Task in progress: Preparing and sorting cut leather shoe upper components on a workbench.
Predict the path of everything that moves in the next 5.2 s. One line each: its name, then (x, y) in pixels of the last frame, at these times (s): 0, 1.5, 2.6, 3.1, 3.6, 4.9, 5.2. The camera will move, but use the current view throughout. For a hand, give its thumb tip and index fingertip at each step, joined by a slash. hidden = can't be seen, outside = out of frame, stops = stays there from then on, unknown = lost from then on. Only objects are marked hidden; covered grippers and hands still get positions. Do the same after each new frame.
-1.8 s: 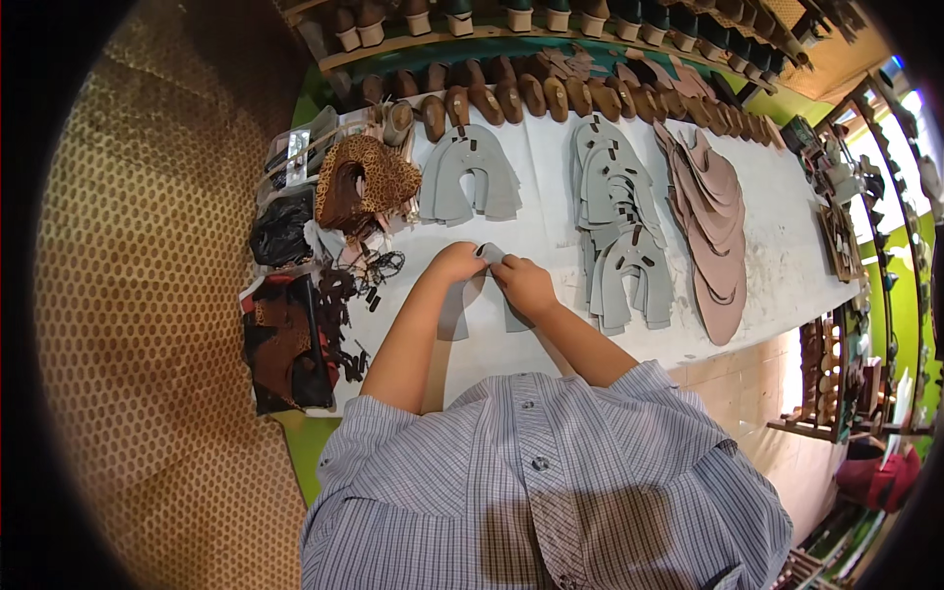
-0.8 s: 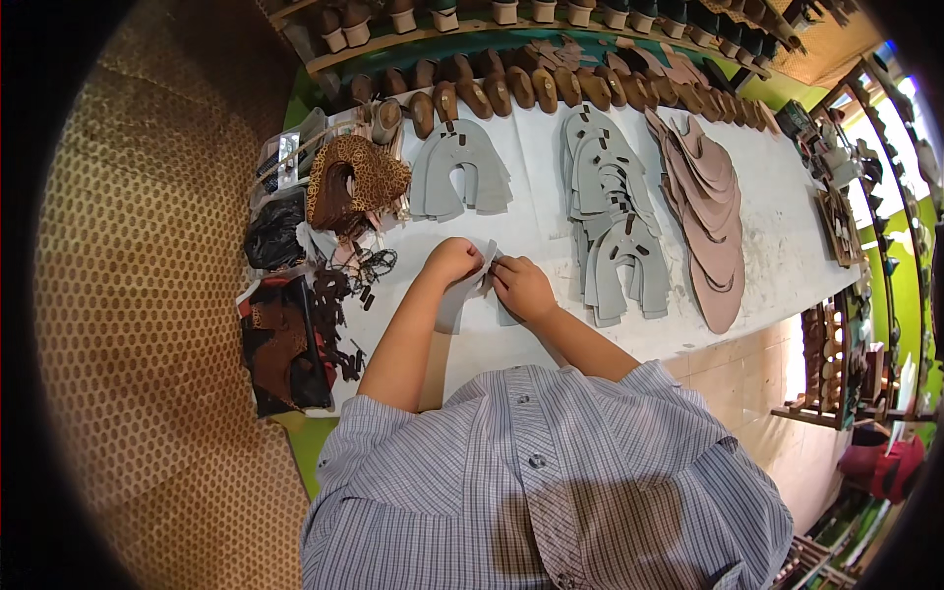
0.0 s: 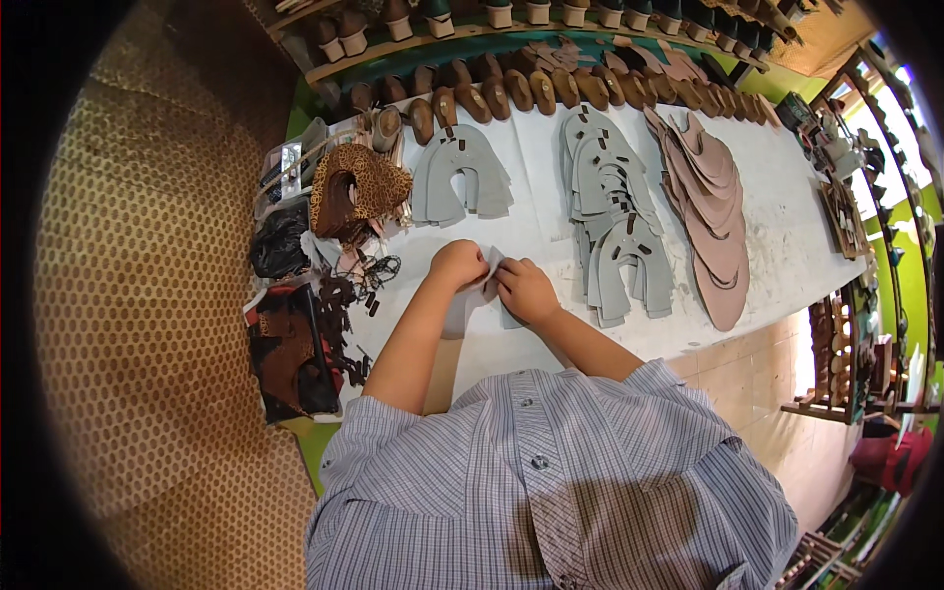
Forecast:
grey U-shaped leather shoe upper: (490, 268) (474, 267) (477, 264) (592, 204) (599, 161) stops
grey U-shaped leather shoe upper: (463, 161) (463, 161) (463, 161) (463, 161) (461, 163) (469, 258) (466, 260)
left hand: (482, 271)/(476, 271) (455, 262)/(440, 260) (453, 272)/(452, 268) (567, 215)/(562, 204) (485, 205)/(475, 191) (481, 313)/(456, 281) (473, 341)/(458, 317)
right hand: (501, 285)/(497, 274) (507, 273)/(503, 263) (498, 268)/(504, 260) (619, 198)/(625, 186) (564, 193)/(566, 182) (482, 326)/(487, 281) (500, 338)/(500, 302)

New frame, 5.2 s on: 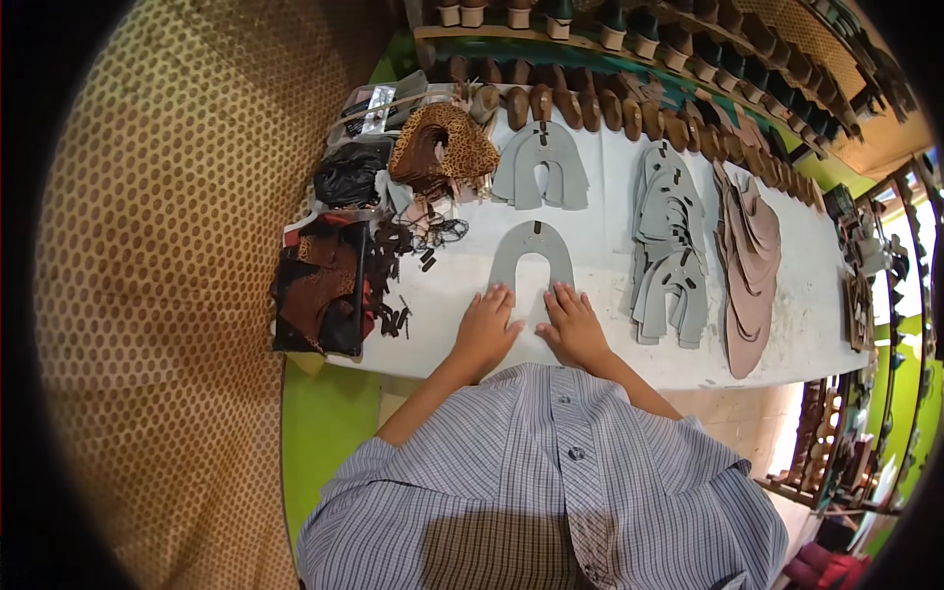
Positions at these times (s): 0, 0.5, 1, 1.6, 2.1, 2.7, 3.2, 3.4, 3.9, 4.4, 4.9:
small dark brown leather tab: hidden hidden hidden (539, 280) (550, 251) (550, 249) (545, 249) stops
left hand: (519, 322)/(510, 295) (385, 271)/(377, 263) (384, 271)/(380, 269) (524, 300)/(524, 295) (530, 246)/(522, 223) (542, 251)/(532, 244) (543, 249)/(533, 242) (540, 228)/(538, 242) (534, 245)/(532, 243) (536, 243)/(532, 241) (534, 231)/(527, 236)
right hand: (542, 327)/(552, 295) (552, 323)/(555, 299) (554, 322)/(555, 303) (541, 284)/(541, 286) (551, 258)/(556, 255) (555, 252)/(555, 251) (549, 264)/(550, 255) (554, 265)/(553, 253) (555, 270)/(554, 258) (554, 267)/(553, 255) (550, 270)/(546, 256)

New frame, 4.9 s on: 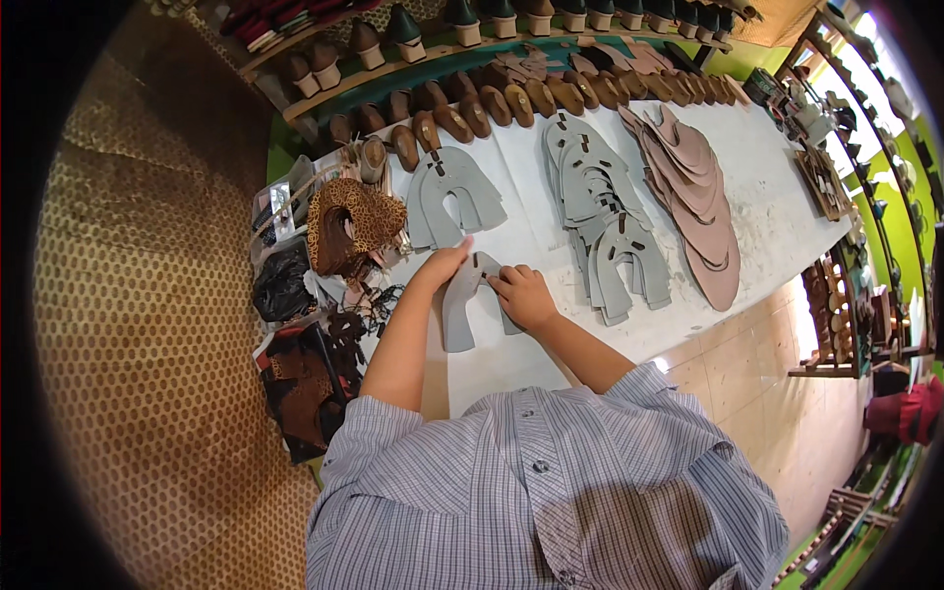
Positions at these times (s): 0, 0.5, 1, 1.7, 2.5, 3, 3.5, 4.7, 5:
small dark brown leather tab: hidden hidden hidden hidden hidden hidden (446, 286) (462, 284) (466, 283)
left hand: (471, 259)/(468, 265) (475, 269)/(467, 269) (459, 301)/(441, 282) (462, 322)/(449, 301) (353, 338)/(344, 332) (358, 310)/(354, 314) (447, 297)/(443, 290) (470, 297)/(469, 283) (476, 305)/(470, 284)
right hand: (500, 292)/(491, 280) (502, 290)/(493, 279) (513, 286)/(502, 279) (511, 284)/(500, 271) (506, 283)/(500, 266) (505, 285)/(501, 268) (504, 279)/(501, 263) (476, 281)/(483, 267) (471, 258)/(480, 259)

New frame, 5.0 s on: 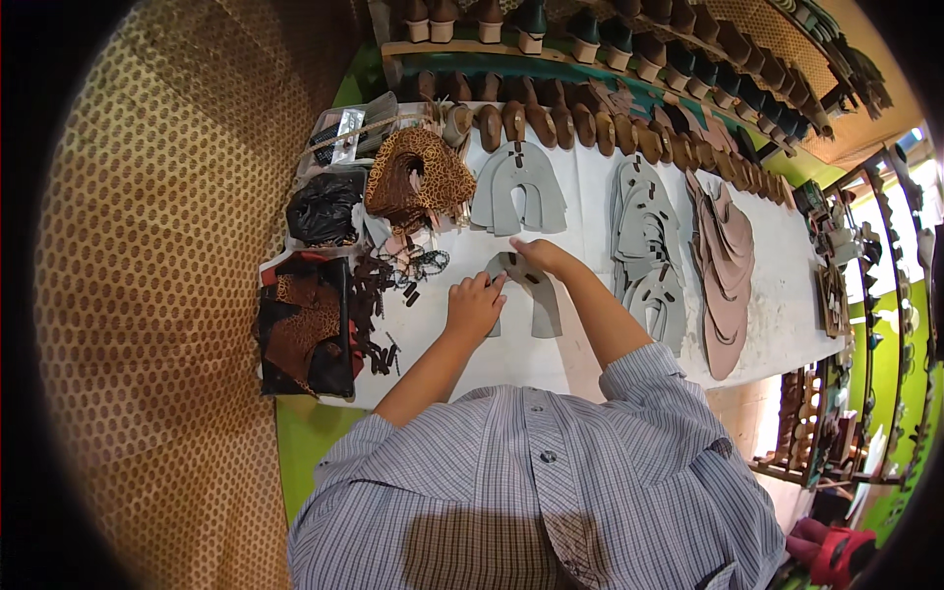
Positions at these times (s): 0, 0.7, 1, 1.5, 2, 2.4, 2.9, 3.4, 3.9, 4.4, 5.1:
grey U-shaped leather shoe upper: (512, 270) (508, 270) (513, 271) (515, 269) (513, 271) (574, 246) (647, 212) stops
grey U-shaped leather shoe upper: (519, 177) (519, 177) (519, 177) (519, 177) (519, 177) (519, 177) (519, 177) (517, 178) (517, 228) (513, 250) (510, 267)
grey U-shaped leather shoe upper: hidden hidden hidden hidden hidden hidden hidden hidden (516, 178) (516, 178) (509, 197)
small dark brown leather tab: (533, 277) (528, 282) (531, 278) (532, 276) (531, 276) (590, 248) (659, 208) (659, 208) hidden hidden hidden
small dark brown leather tab: (501, 276) (498, 272) (502, 273) (502, 273) (496, 274) (561, 245) (637, 207) (637, 207) hidden hidden hidden
left hand: (503, 299)/(503, 278) (504, 304)/(497, 274) (505, 303)/(500, 277) (501, 302)/(495, 276) (488, 284)/(478, 267) (553, 258)/(544, 254) (589, 223)/(580, 220) (492, 237)/(493, 228) (465, 273)/(472, 263) (476, 288)/(474, 284) (466, 329)/(463, 326)
right hand: (510, 254)/(515, 258) (516, 263)/(513, 259) (507, 255)/(516, 252) (514, 264)/(527, 250) (540, 288)/(548, 279) (598, 263)/(601, 257) (663, 221)/(676, 215) (548, 227)/(563, 208) (552, 260)/(553, 266) (563, 278)/(574, 282) (527, 186)/(526, 187)

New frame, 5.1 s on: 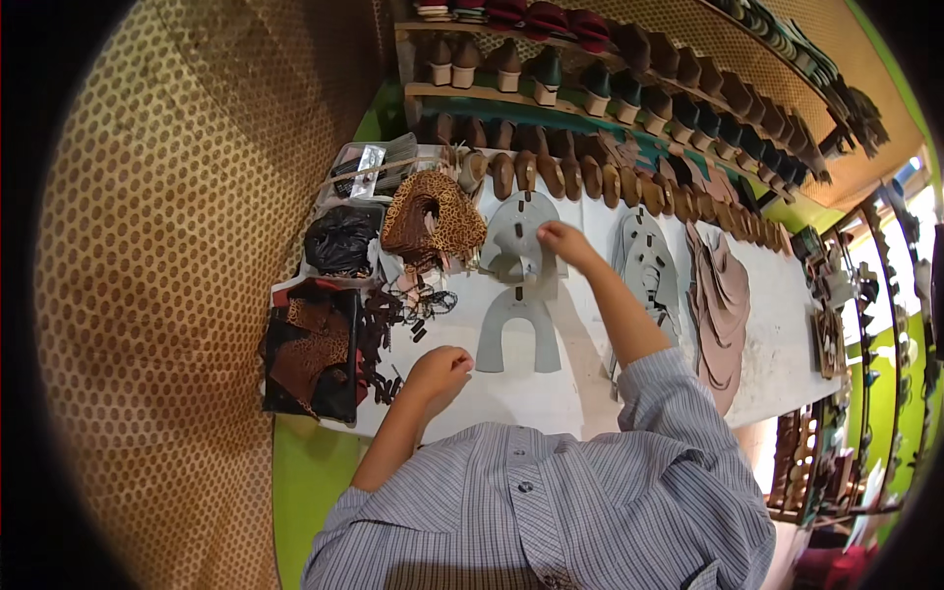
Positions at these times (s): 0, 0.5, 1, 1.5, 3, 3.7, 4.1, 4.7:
grey U-shaped leather shoe upper: (521, 243) (533, 228) stops
left hand: (471, 367)/(468, 364) (445, 358)/(443, 358) (392, 331)/(384, 318) (386, 313)/(382, 313) (525, 314)/(517, 305) (521, 306)/(511, 305) (529, 280)/(511, 299) (520, 307)/(514, 307)
right hand: (538, 234)/(537, 235) (498, 292)/(493, 278) (502, 346)/(499, 341) (521, 346)/(519, 342) (539, 317)/(535, 311) (531, 328)/(531, 318) stops

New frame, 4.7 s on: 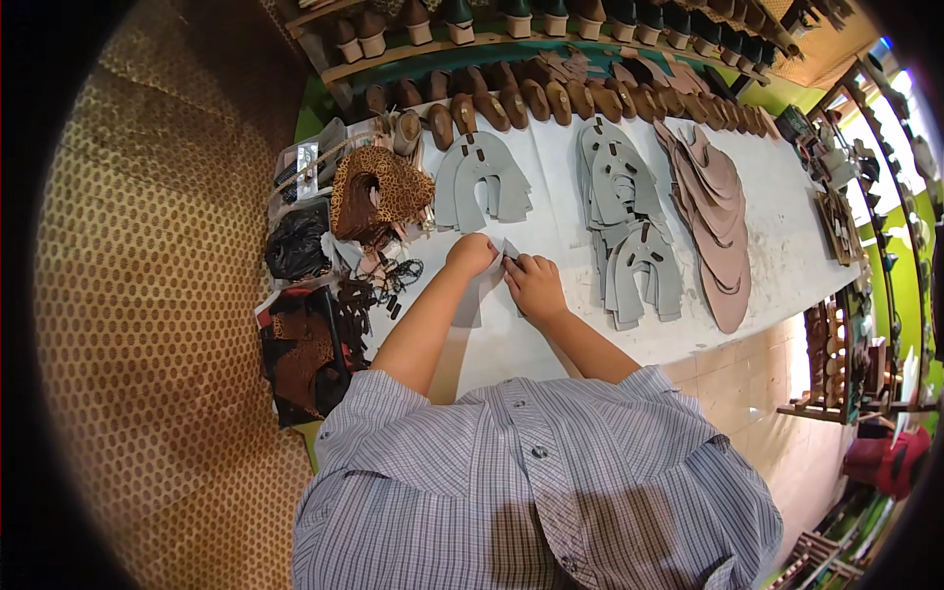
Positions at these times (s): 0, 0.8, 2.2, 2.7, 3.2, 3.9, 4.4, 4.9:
left hand: (492, 253)/(487, 255) (502, 250)/(490, 252) (362, 309)/(357, 302) (366, 314)/(365, 299) (358, 315)/(361, 304) (416, 277)/(414, 263) (477, 262)/(467, 263) (479, 265)/(474, 263)

